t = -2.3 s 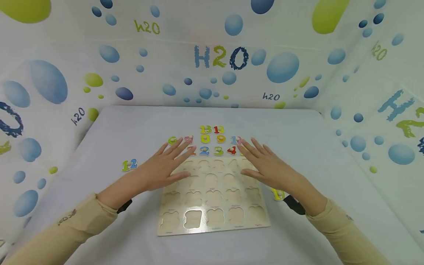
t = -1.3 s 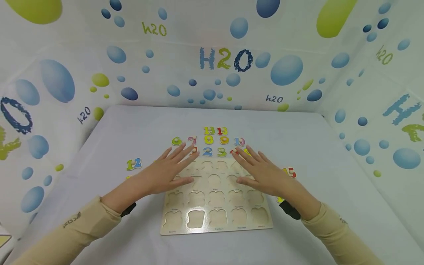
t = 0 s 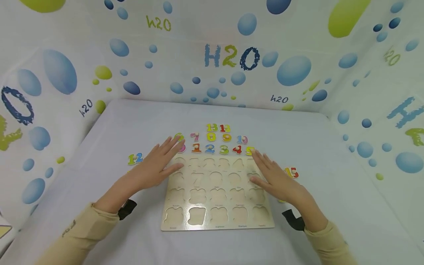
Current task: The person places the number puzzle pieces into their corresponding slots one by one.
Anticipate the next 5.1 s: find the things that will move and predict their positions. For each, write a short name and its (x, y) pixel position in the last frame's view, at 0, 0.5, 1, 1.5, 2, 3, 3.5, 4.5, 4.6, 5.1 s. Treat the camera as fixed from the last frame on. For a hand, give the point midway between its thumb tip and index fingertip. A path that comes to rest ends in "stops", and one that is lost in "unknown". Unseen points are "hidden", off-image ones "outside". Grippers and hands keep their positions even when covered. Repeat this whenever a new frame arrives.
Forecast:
green and orange number 16 piece: hidden (152, 178) (155, 178) (157, 177) (176, 191) (178, 197) (178, 197) (177, 205) (176, 208) (175, 214)
left hand: (177, 153) (153, 157) (150, 179) (152, 178) (169, 191) (172, 196) (172, 196) (172, 203) (171, 205) (171, 211)

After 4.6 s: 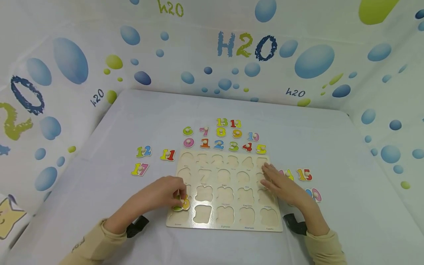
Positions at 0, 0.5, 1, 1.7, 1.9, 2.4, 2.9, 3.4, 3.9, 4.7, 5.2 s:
green and orange number 16 piece: (182, 204) (180, 210) (179, 214) stops
yellow and red number 11 piece: (168, 155) (168, 155) (168, 155) (168, 155) (168, 155) (168, 155) (168, 155) (167, 156) (167, 159) (184, 190) (182, 193)
left hand: (176, 202) (176, 208) (174, 213) (174, 212) (173, 209) (165, 171) (164, 155) (163, 157) (159, 156) (177, 186) (176, 190)

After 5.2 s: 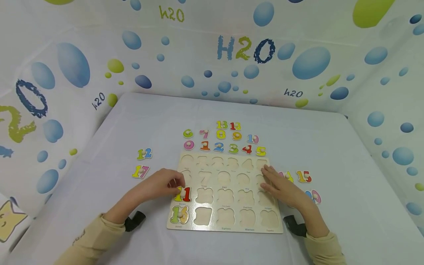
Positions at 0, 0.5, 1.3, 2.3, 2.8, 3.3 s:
yellow and pink number 17 piece: (140, 172) (140, 172) (140, 172) (139, 173) (180, 184) (203, 210)
left hand: (176, 191) (177, 192) (142, 171) (136, 170) (177, 179) (200, 205)

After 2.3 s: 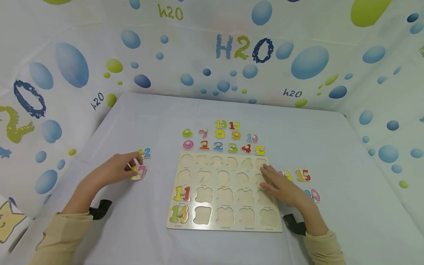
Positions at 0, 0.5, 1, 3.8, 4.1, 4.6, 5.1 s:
yellow and pink number 17 piece: (138, 173) (179, 183) (203, 209) (202, 216) stops
green and blue number 12 piece: (144, 154) (144, 154) (144, 154) (145, 154) (147, 157) (189, 177) (203, 192)
left hand: (135, 170) (176, 178) (200, 204) (140, 155) (139, 155) (182, 172) (197, 187)

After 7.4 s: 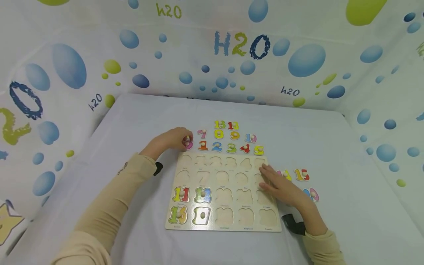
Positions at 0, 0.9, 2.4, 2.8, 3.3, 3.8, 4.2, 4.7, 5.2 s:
pink number 0 piece: (187, 145) (181, 144) (184, 157) stops
green number 6 piece: (185, 131) (185, 131) (185, 131) (185, 131) (185, 132) (187, 131) (184, 132) (181, 165) (181, 173)
left hand: (184, 145) (174, 141) (175, 157) (178, 145) (180, 130) (181, 130) (175, 129) (174, 160) (175, 170)

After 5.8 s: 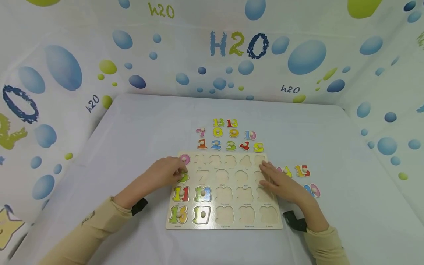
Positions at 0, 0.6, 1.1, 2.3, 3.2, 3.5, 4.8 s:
pink number 7 piece: (201, 132) (201, 132) (200, 132) (202, 149) (203, 176) stops
left hand: (177, 176) (190, 134) (196, 132) (194, 145) (197, 172) (198, 174) (199, 140)

